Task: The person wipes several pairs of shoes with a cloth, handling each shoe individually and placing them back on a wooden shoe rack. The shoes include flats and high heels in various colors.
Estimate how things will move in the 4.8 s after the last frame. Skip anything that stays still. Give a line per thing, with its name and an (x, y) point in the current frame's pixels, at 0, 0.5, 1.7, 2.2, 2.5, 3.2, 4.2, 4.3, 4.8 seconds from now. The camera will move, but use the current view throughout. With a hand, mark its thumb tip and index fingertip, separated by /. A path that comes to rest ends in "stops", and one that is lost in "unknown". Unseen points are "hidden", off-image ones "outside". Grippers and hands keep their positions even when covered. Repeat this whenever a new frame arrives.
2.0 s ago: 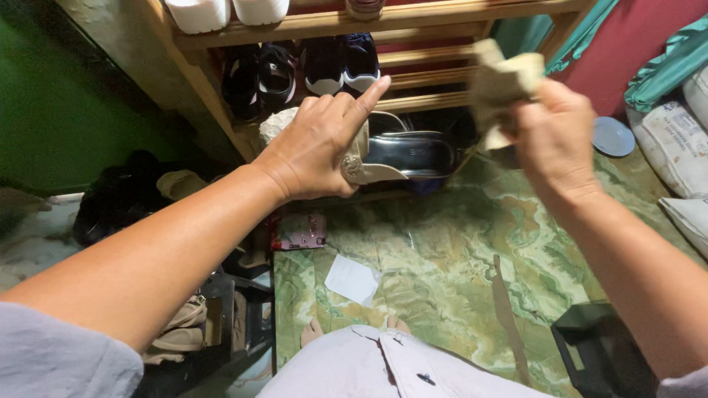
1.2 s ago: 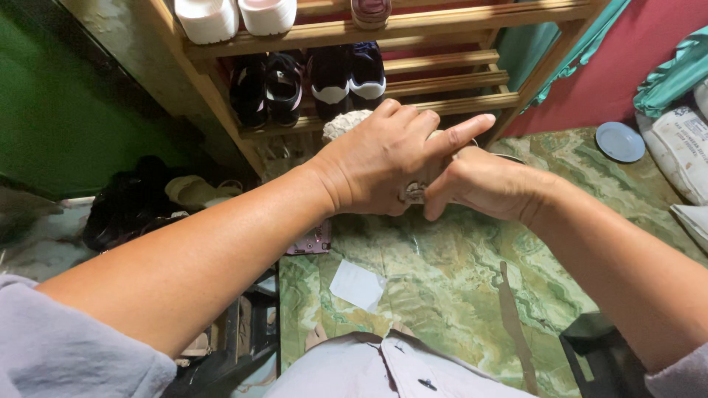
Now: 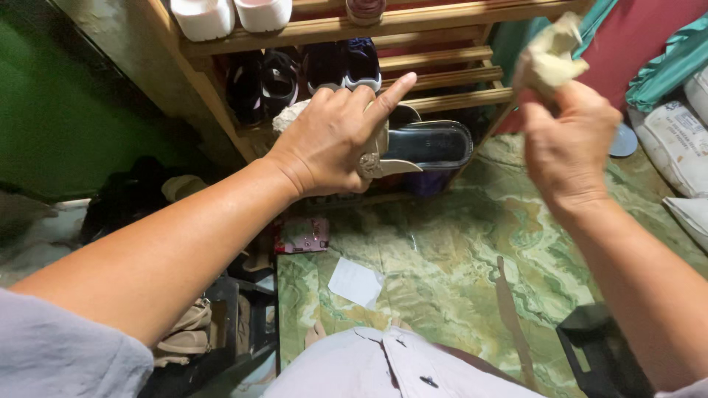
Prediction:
pale yellow cloth: (550, 62) (441, 92) (427, 120) (497, 116) (408, 153) (473, 106) (483, 51) (437, 98) (398, 182)
beige patterned flat mule: (378, 144) (377, 144) (373, 144) (362, 150) (359, 154) (350, 138) (339, 117) (344, 123) (328, 115)
left hand: (362, 171)/(412, 66) (367, 178)/(399, 71) (395, 175)/(354, 119) (370, 192)/(362, 102) (367, 200)/(426, 102) (370, 163)/(336, 130) (326, 133)/(379, 121) (327, 135)/(376, 121) (308, 136)/(365, 118)
right hand: (516, 112)/(517, 102) (476, 147)/(479, 135) (446, 141)/(423, 111) (478, 118)/(474, 112) (427, 163)/(413, 164) (456, 118)/(458, 98) (431, 140)/(429, 145) (421, 180)/(420, 178) (412, 205)/(402, 186)

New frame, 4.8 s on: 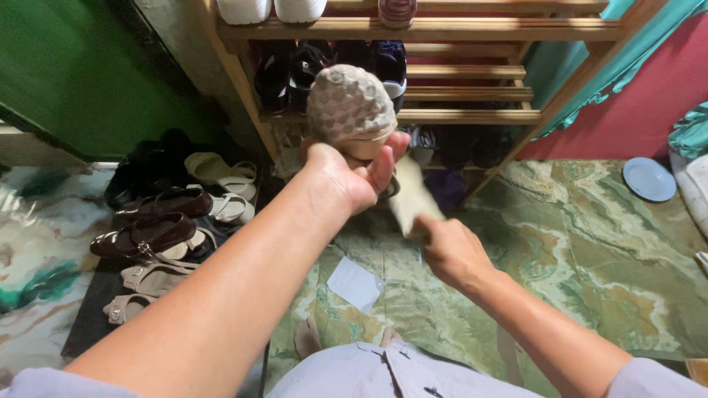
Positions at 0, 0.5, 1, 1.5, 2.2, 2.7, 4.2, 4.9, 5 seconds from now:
pale yellow cloth: (412, 197) (403, 232) (421, 186) (450, 252) (405, 142) (386, 75) (402, 55) stops
beige patterned flat mule: (352, 116) (402, 142) (384, 125) (386, 92) (369, 8) outside outside outside outside
beige patterned flat mule: (397, 12) (397, 12) (397, 12) (397, 12) (397, 12) outside outside stops
left hand: (328, 134)/(389, 126) (354, 121)/(425, 139) (367, 112)/(376, 130) (346, 78)/(353, 96) outside/(356, 16) outside (368, 16)/outside (371, 18)/outside (371, 19)/outside
right hand: (422, 222)/(415, 201) (428, 183)/(415, 176) (433, 135)/(399, 131) (395, 204)/(422, 210) (383, 48)/(399, 62) outside/(386, 9) outside/(399, 4) outside outside

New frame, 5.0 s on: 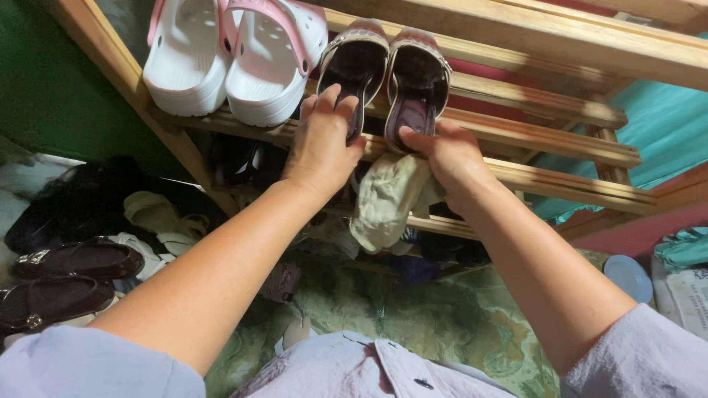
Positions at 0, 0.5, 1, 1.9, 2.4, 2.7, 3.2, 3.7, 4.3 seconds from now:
pale yellow cloth: (389, 199) (397, 202) (407, 213) (399, 203) (372, 238) (340, 322) outside (165, 366) (147, 357)
left hand: (363, 141)/(355, 102) (335, 150)/(353, 96) (330, 150)/(354, 97) (336, 156)/(353, 99) (404, 210)/(392, 191) (367, 294)/(355, 287) outside/(228, 392) outside (89, 387)/(77, 381)
right hand: (403, 131)/(401, 130) (399, 133)/(400, 134) (388, 158)/(408, 136) (396, 126)/(405, 126) (401, 164)/(393, 176) (350, 245)/(354, 263) outside/(250, 396) (166, 359)/(178, 343) (147, 345)/(155, 337)

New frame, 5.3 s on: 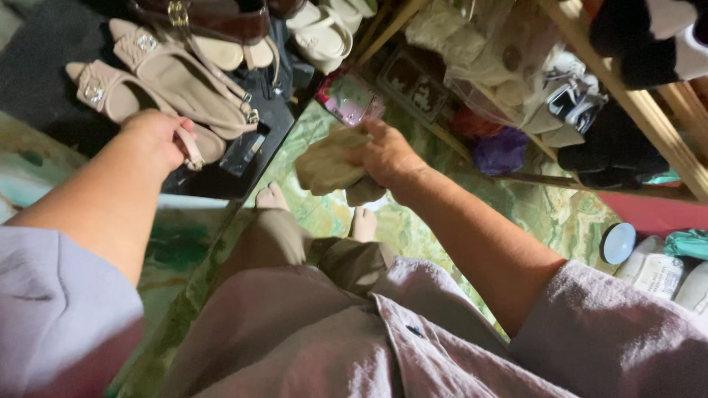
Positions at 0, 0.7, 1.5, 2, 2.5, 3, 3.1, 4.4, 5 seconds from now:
pale yellow cloth: (335, 164) (418, 240) outside outside outside outside outside outside outside
nude slingback heel with buckle: (142, 111) (385, 195) outside outside outside outside outside outside outside
left hand: (173, 117)/(176, 116) (361, 237)/(370, 228) outside/(657, 364) outside outside outside outside outside (703, 351)/(638, 319)
right hand: (349, 166)/(348, 144) (375, 182)/(397, 186) outside outside outside outside outside outside outside

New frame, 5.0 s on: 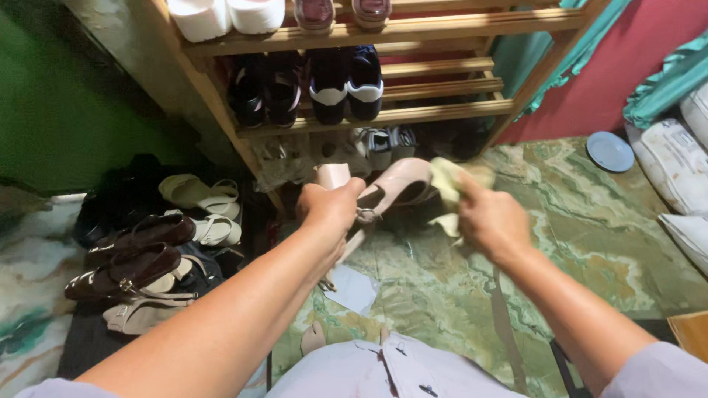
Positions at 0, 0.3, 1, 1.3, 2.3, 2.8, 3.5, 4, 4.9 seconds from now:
pale yellow cloth: (454, 193) (379, 152) (447, 138) (415, 185) (419, 116) (347, 249) (327, 224) (354, 145) (396, 174)
nude slingback heel with buckle: (382, 190) (346, 184) (346, 183) (307, 164) (338, 199) (316, 134) (308, 114) (346, 115) (377, 99)
left hand: (354, 185)/(342, 196) (351, 174)/(325, 187) (333, 170)/(291, 170) (300, 152)/(256, 146) (298, 199)/(322, 231) (294, 178)/(315, 199) (286, 170)/(321, 194) (296, 160)/(325, 183) (331, 140)/(355, 166)
right hand: (452, 192)/(445, 167) (423, 203)/(407, 158) (450, 157)/(430, 129) (415, 185)/(390, 157) (451, 149)/(444, 104) (381, 203)/(359, 198) (370, 193)/(344, 183) (343, 165)/(348, 139) (380, 162)/(390, 142)

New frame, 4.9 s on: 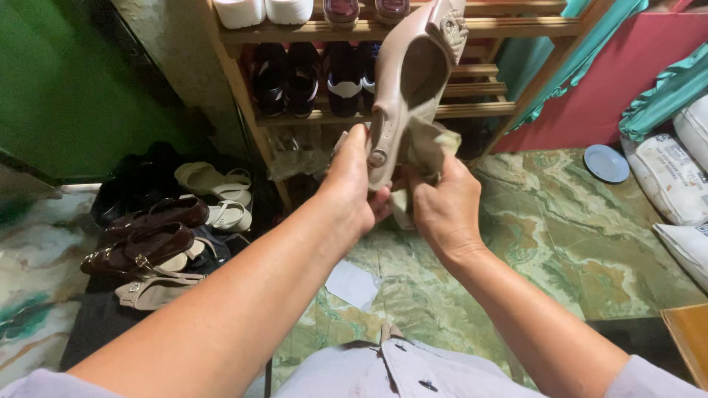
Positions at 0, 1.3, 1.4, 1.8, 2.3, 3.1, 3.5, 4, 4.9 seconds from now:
pale yellow cloth: (426, 155) (447, 84) (446, 77) (432, 118) (390, 142) (370, 146) (408, 117) (410, 124) (412, 139)
nude slingback heel with buckle: (409, 88) (411, 113) (412, 104) (401, 138) (381, 112) (374, 137) (394, 138) (415, 139) (339, 114)
left hand: (364, 124)/(384, 150) (371, 147)/(385, 169) (376, 145)/(389, 168) (366, 165)/(380, 188) (346, 151)/(363, 168) (348, 170)/(368, 198) (366, 167)/(377, 194) (375, 162)/(388, 186) (308, 141)/(339, 180)
right hand: (413, 142)/(422, 125) (387, 108)/(389, 96) (392, 101)/(397, 85) (388, 141)/(392, 133) (364, 165)/(365, 130) (380, 158)/(369, 137) (388, 155)/(383, 132) (389, 150)/(399, 126) (426, 148)/(415, 132)

